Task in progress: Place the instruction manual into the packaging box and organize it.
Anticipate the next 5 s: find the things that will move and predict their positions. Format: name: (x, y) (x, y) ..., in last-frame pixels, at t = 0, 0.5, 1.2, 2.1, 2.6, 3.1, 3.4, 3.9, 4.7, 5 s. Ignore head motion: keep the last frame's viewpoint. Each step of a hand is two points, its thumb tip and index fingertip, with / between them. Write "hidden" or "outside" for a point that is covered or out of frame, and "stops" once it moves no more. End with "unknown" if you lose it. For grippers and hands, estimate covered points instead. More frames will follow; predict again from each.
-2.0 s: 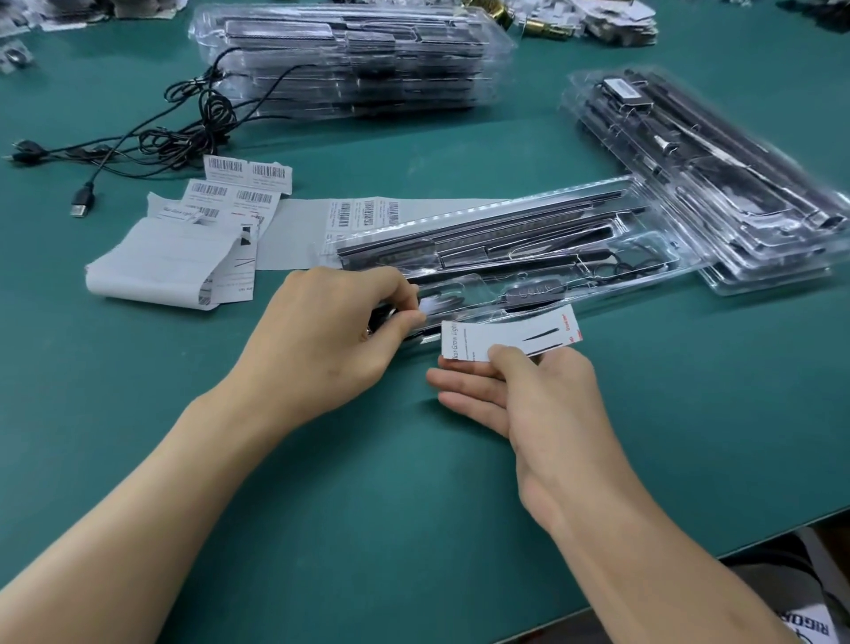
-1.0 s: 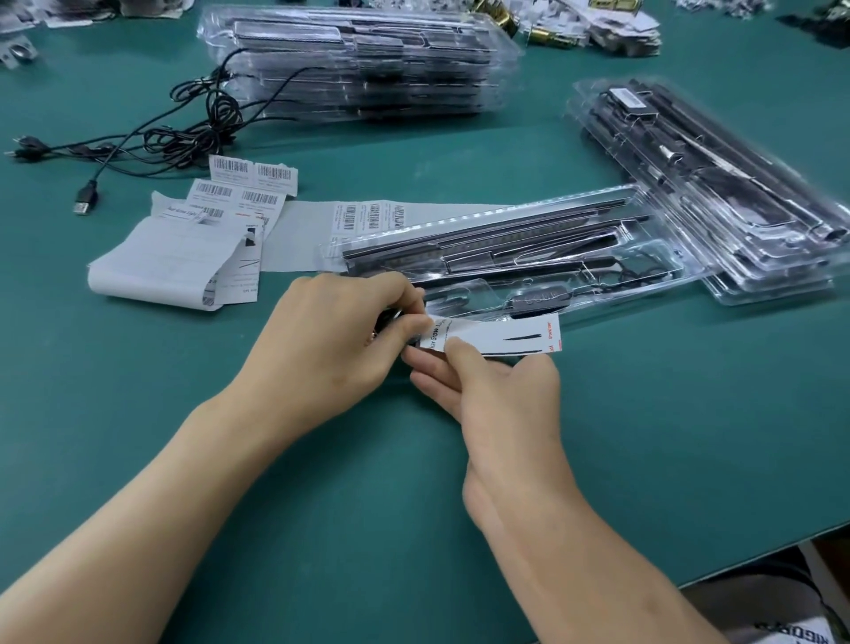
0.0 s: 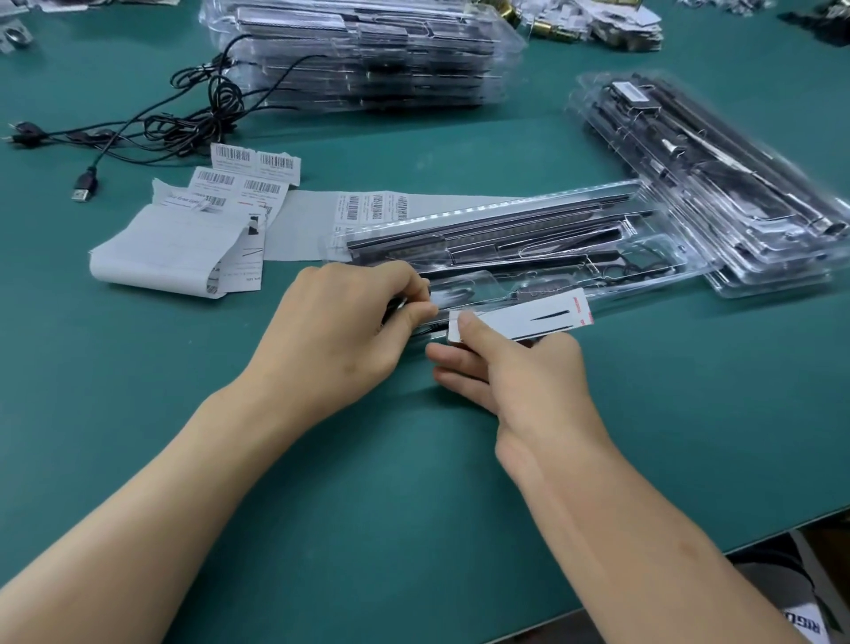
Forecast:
small white instruction manual: (519, 319) (497, 335) (460, 324) (446, 323) stops
left hand: (427, 302)/(420, 307) (427, 301)/(422, 306) (424, 306)/(418, 311) (426, 312)/(417, 319) (429, 311)/(419, 317) (425, 315)/(417, 322) (423, 317)/(417, 320) (419, 316)/(425, 312) (411, 338)/(393, 326) (413, 334)/(389, 324)
right hand: (456, 318)/(463, 327) (441, 338)/(437, 328) (435, 331)/(428, 313) (476, 326)/(466, 346) (471, 317)/(464, 339) (489, 327)/(508, 286) (446, 331)/(449, 310) (429, 319)/(442, 301) (456, 358)/(458, 344) (450, 367)/(441, 332)

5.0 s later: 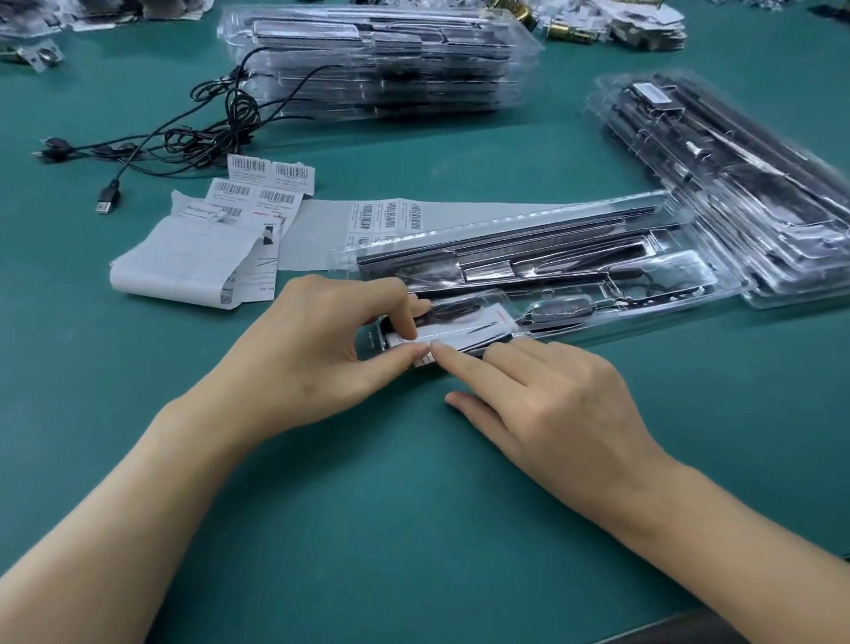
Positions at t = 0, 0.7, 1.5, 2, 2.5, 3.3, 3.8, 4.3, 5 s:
small white instruction manual: (454, 333) (483, 361) (508, 383) (500, 347) (522, 392) (507, 361) (506, 378) (495, 370) (498, 355)
clear blister package with black lamp: (539, 270) (538, 272) (529, 270) (519, 262) (517, 263) (520, 268) (520, 270) (526, 273) (530, 274)
left hand: (424, 347)/(400, 336) (419, 347)/(405, 342) (439, 351)/(448, 321) (448, 337)/(448, 334) (444, 336)/(442, 343) (448, 342)/(434, 344) stops
right hand: (463, 380)/(454, 344) (489, 362)/(488, 380) (507, 385)/(489, 373) (483, 365)/(479, 354) (520, 363)/(498, 372) (512, 355)/(546, 336) (509, 375)/(503, 354) (498, 360)/(495, 346) (493, 382)/(474, 364)

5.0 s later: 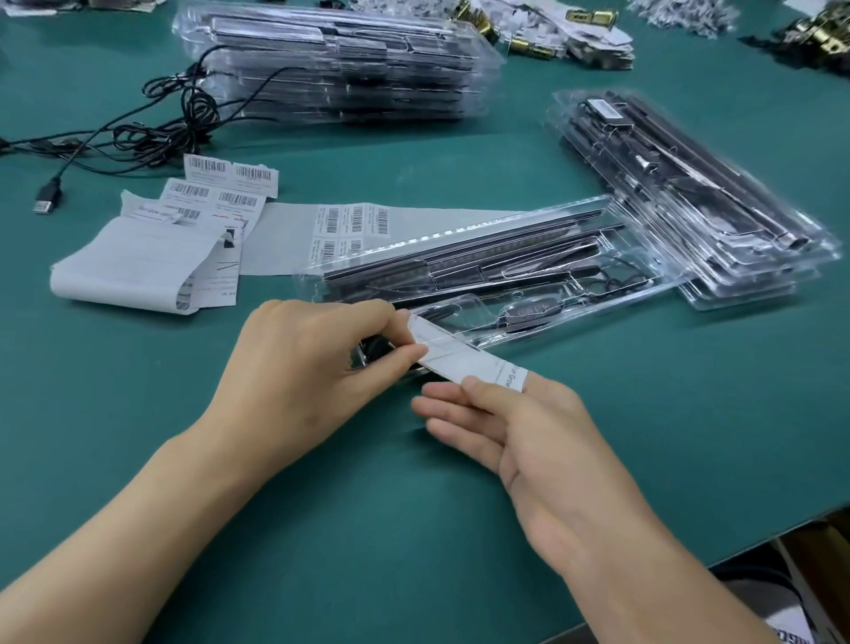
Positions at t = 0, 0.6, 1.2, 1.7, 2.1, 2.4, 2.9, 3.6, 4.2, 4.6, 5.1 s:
small white instruction manual: (465, 359) (440, 358) (435, 346) (438, 345) (439, 343) (435, 344) (435, 347) (423, 345) stops
left hand: (415, 345)/(399, 347) (412, 370)/(395, 316) (406, 354)/(398, 358) (404, 352)/(391, 359) (404, 352)/(392, 358) (405, 359)/(393, 363) (404, 360)/(390, 369) (403, 360)/(389, 366) (400, 352)/(385, 361) stops
right hand: (461, 385)/(442, 367) (456, 382)/(439, 380) (464, 349)/(456, 366) (481, 343)/(478, 354) (468, 341)/(485, 333) (465, 349)/(510, 338) (474, 344)/(467, 323) (464, 307)/(466, 327) (449, 403)/(447, 364) (416, 406)/(417, 354) (408, 408)/(423, 323)

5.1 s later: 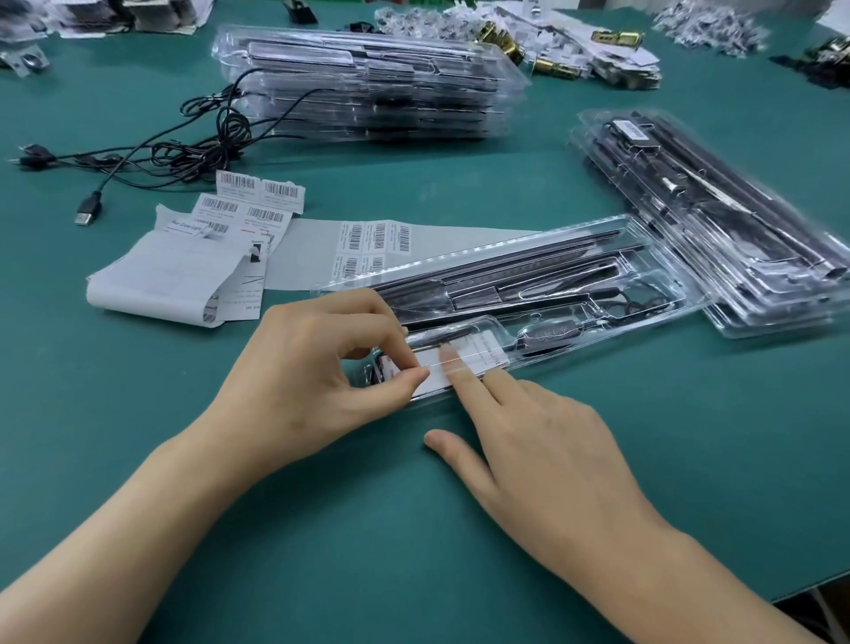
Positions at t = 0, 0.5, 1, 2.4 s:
left hand: (421, 371)/(408, 381) (422, 368)/(405, 376) (425, 387)/(408, 387) (422, 436)/(416, 422)
right hand: (426, 430)/(443, 343) (417, 424)/(431, 310) (433, 427)/(433, 342) (503, 401)/(492, 366)

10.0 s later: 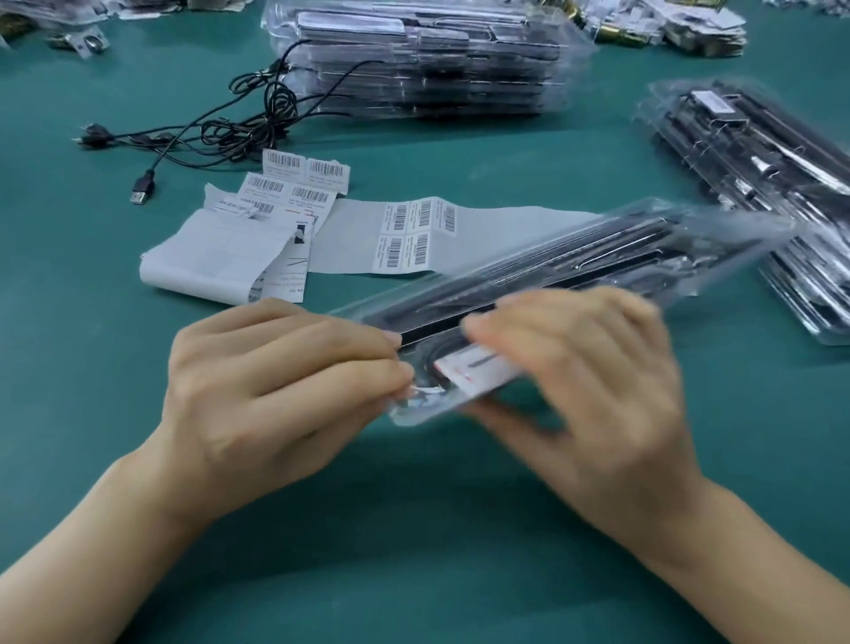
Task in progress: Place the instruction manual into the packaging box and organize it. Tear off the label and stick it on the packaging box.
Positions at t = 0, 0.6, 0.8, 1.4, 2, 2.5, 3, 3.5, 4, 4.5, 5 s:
small white instruction manual: (491, 361) (457, 222) (432, 285) (415, 348) (408, 351) stops
clear blister package with black lamp: (564, 289) (613, 295) (552, 357) (539, 396) (535, 404) stops
barcode label backing strip: (456, 238) (456, 238) (456, 238) (456, 238) (456, 238) (486, 242) (489, 219) (484, 222) (478, 225) (480, 232) (476, 238)
right hand: (467, 367)/(475, 320) (564, 227)/(563, 189) (512, 279)/(515, 272) (453, 327)/(463, 314) (522, 227)/(521, 206) (450, 190)/(470, 206) (458, 164)/(463, 193) (434, 170)/(437, 196) (428, 176)/(429, 199) (428, 198)/(429, 210) (424, 190)/(426, 203)

